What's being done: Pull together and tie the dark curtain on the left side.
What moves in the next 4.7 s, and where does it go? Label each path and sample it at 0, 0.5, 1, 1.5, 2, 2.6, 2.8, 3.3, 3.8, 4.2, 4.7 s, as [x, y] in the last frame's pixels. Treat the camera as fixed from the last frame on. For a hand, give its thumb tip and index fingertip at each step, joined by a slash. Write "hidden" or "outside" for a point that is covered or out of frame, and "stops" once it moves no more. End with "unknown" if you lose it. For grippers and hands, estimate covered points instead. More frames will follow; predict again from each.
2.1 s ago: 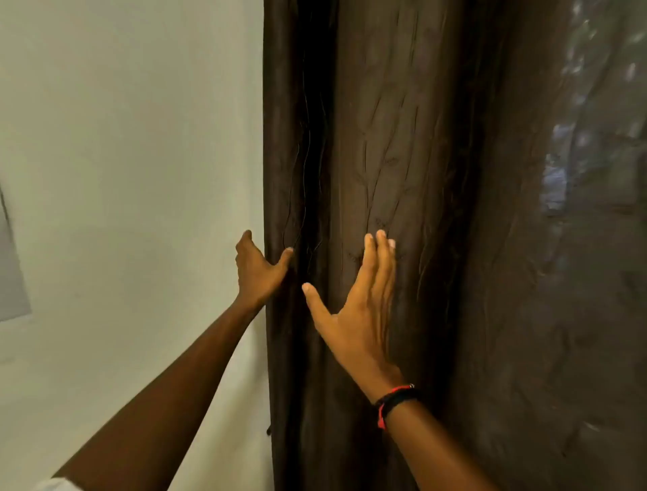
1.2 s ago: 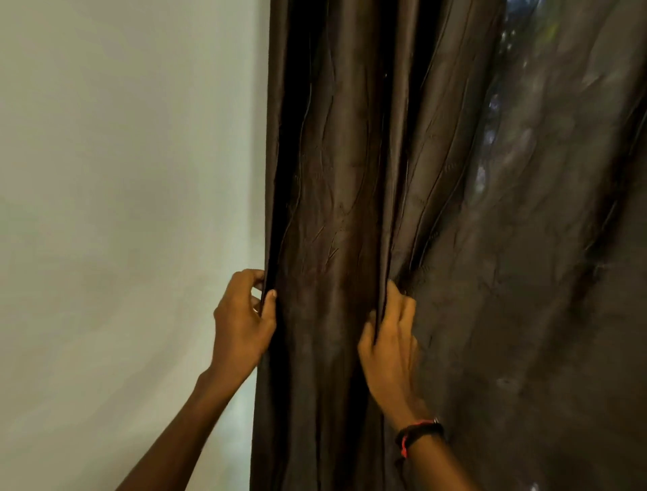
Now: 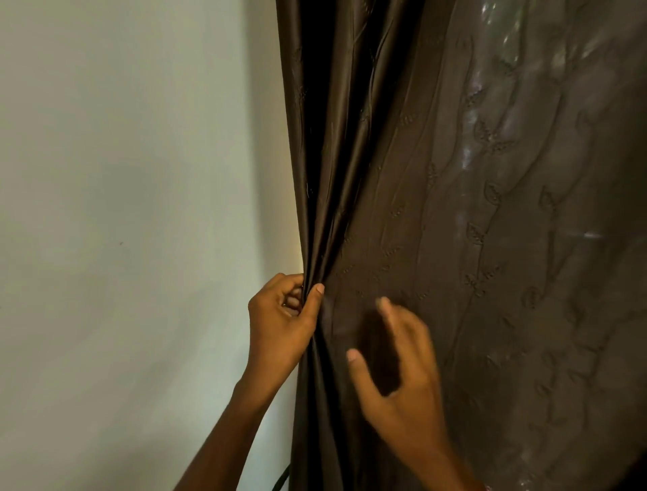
dark brown embossed curtain: [455, 243] [500, 246] [481, 230] [485, 216] [485, 219] [498, 234] [504, 233] [476, 177] [516, 188] [522, 178] [517, 172]
left hand: [320, 286]/[320, 281] [328, 289]/[323, 283] [349, 300]/[348, 279] [370, 298]/[372, 273] [384, 299]/[376, 289] [377, 286]/[377, 288] [376, 287]/[377, 290] [396, 290]/[391, 281] [419, 307]/[413, 285] [457, 289]/[460, 303] [437, 298]/[443, 316]
right hand: [352, 350]/[381, 295] [448, 319]/[552, 291] [405, 350]/[435, 297] [368, 358]/[381, 286] [362, 367]/[367, 298] [487, 339]/[590, 334] [505, 337]/[626, 349] [464, 340]/[498, 314] [450, 394]/[465, 305] [435, 381]/[438, 308] [506, 351]/[570, 320]

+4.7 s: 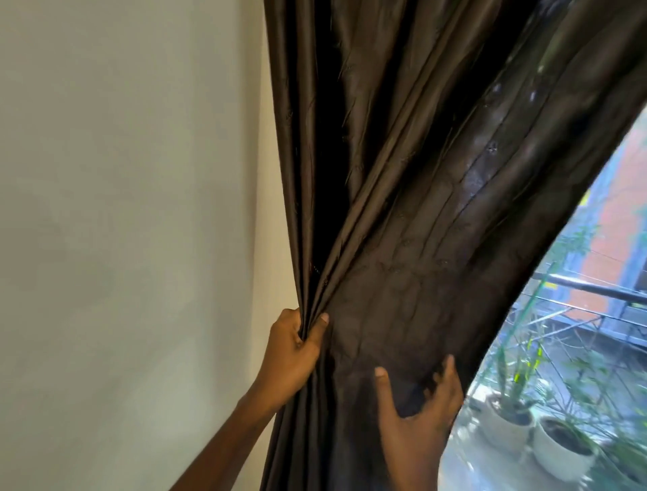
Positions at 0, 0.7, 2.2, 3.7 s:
dark brown embossed curtain: [414, 208] [414, 198] [366, 256] [371, 295]
dark brown fabric tie strap: [242, 461] [242, 461] [242, 461] outside
left hand: [322, 314]/[322, 332] [346, 326]/[346, 302] [353, 399]/[340, 371] outside
right hand: [376, 373]/[446, 353] [376, 392]/[395, 358] [343, 460]/[342, 413] outside

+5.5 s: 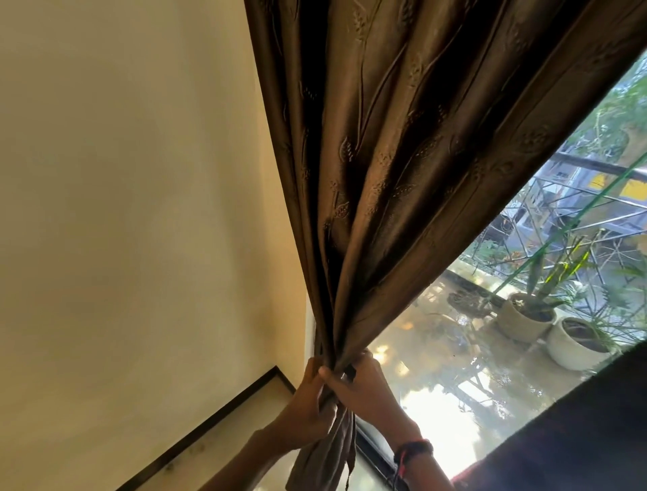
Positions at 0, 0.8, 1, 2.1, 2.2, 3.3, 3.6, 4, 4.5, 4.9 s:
dark brown embossed curtain: [389, 177] [391, 169] [391, 168] [387, 168] [388, 168] [377, 165] [379, 164] [377, 160] [387, 164] [396, 161]
dark brown fabric tie strap: [349, 405] hidden hidden [349, 372] [350, 373] [349, 374] [356, 376] [356, 372] [355, 368] [352, 362]
left hand: [338, 386]/[347, 366] [315, 347]/[318, 366] [328, 370]/[326, 343] [317, 374]/[322, 370] [317, 384]/[318, 377] [323, 392]/[337, 377] [355, 377]/[350, 362] [339, 381]/[346, 360] [342, 381]/[342, 362] [347, 376]/[345, 363]
right hand: [321, 366]/[330, 369] [311, 372]/[318, 360] [324, 367]/[324, 368] [356, 395]/[341, 355] [355, 388]/[342, 355] [351, 384]/[349, 365] [348, 383]/[349, 374] [344, 395]/[344, 369] [360, 377]/[358, 367] [354, 374]/[357, 366]

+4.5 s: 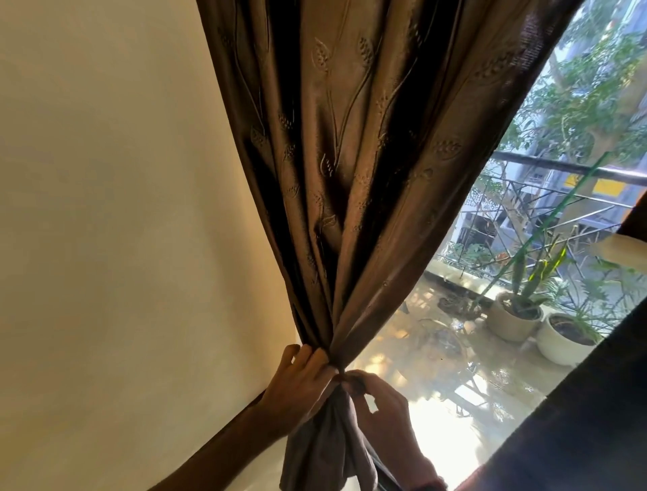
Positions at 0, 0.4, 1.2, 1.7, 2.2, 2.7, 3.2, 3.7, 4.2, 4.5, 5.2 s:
dark brown embossed curtain: [359, 177] [363, 176] [339, 209] [342, 212] [346, 219] [351, 217] [338, 199] [337, 208] [357, 214] [454, 235] [454, 235]
dark brown fabric tie strap: [342, 380] [337, 374] [328, 377] [321, 380] [320, 385] [325, 379] [323, 374] [321, 379] [332, 376] [366, 369] [366, 369]
left hand: [331, 394]/[329, 375] [335, 388]/[332, 376] [328, 383]/[325, 374] [323, 385]/[311, 390] [326, 386]/[323, 390] [307, 383]/[303, 384] [318, 369]/[315, 355] [314, 382]/[307, 385] [316, 378]/[300, 397] [366, 395]/[342, 419] [515, 432]/[490, 378]
right hand: [347, 389]/[344, 378] [341, 386]/[344, 378] [321, 380]/[325, 379] [320, 388]/[334, 398] [327, 384]/[328, 401] [352, 368]/[352, 360] [328, 371]/[326, 366] [333, 373]/[337, 372] [355, 375]/[354, 375] [405, 388]/[410, 377] outside

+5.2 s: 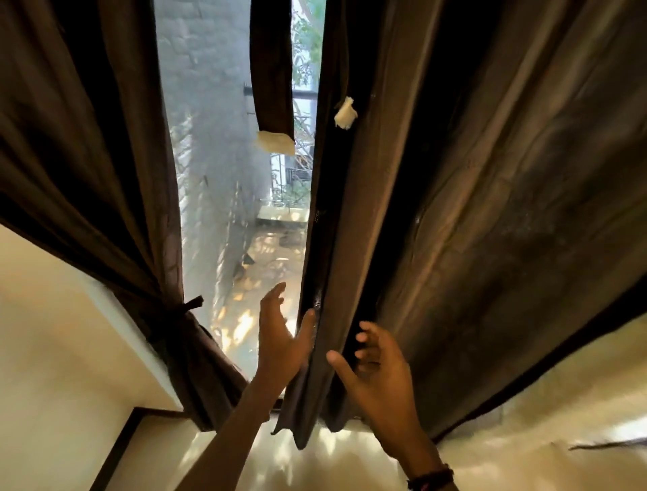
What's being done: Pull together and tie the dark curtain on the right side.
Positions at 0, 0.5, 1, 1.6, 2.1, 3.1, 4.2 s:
dark brown curtain with cream-tipped straps: [465, 202] [458, 183] [483, 192] [467, 189] [461, 188] [416, 191] [467, 192]
left hand: [312, 313]/[286, 285] [322, 276]/[317, 264] [341, 262]/[338, 256] [335, 304]/[331, 293] [341, 301]/[340, 288] [264, 291]/[258, 283] [354, 298]/[345, 277]
right hand: [328, 357]/[355, 329] [353, 295]/[366, 267] [387, 277]/[398, 257] [338, 346]/[356, 299] [318, 363]/[325, 306] [333, 268]/[402, 223] [336, 324]/[339, 295]

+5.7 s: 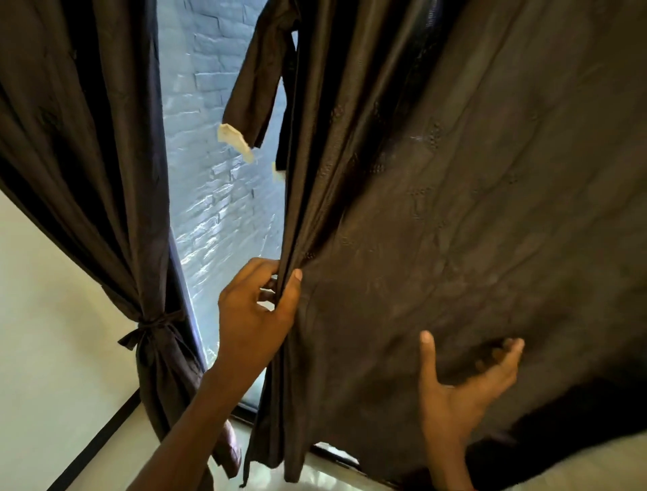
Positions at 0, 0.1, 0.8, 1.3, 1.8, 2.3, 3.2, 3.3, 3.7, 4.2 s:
dark brown curtain with cream-tipped straps: [455, 233] [448, 230] [430, 203] [444, 212] [479, 236] [478, 239] [498, 240] [507, 244] [543, 233] [492, 182]
left hand: [298, 270]/[295, 266] [295, 269]/[291, 267] [294, 279]/[290, 272] [301, 283]/[296, 258] [334, 327]/[332, 285] [342, 330]/[346, 305] [371, 312]/[357, 289] [371, 297]/[360, 296] [364, 291]/[357, 299] [383, 304]/[382, 285]
right hand: [425, 333]/[514, 339] [422, 334]/[515, 336] [367, 316]/[381, 308] [381, 349]/[414, 327] [335, 384]/[351, 333] [329, 366]/[343, 311] [332, 343]/[338, 312] [338, 347]/[350, 311] [487, 352]/[603, 387] [406, 322]/[448, 300]

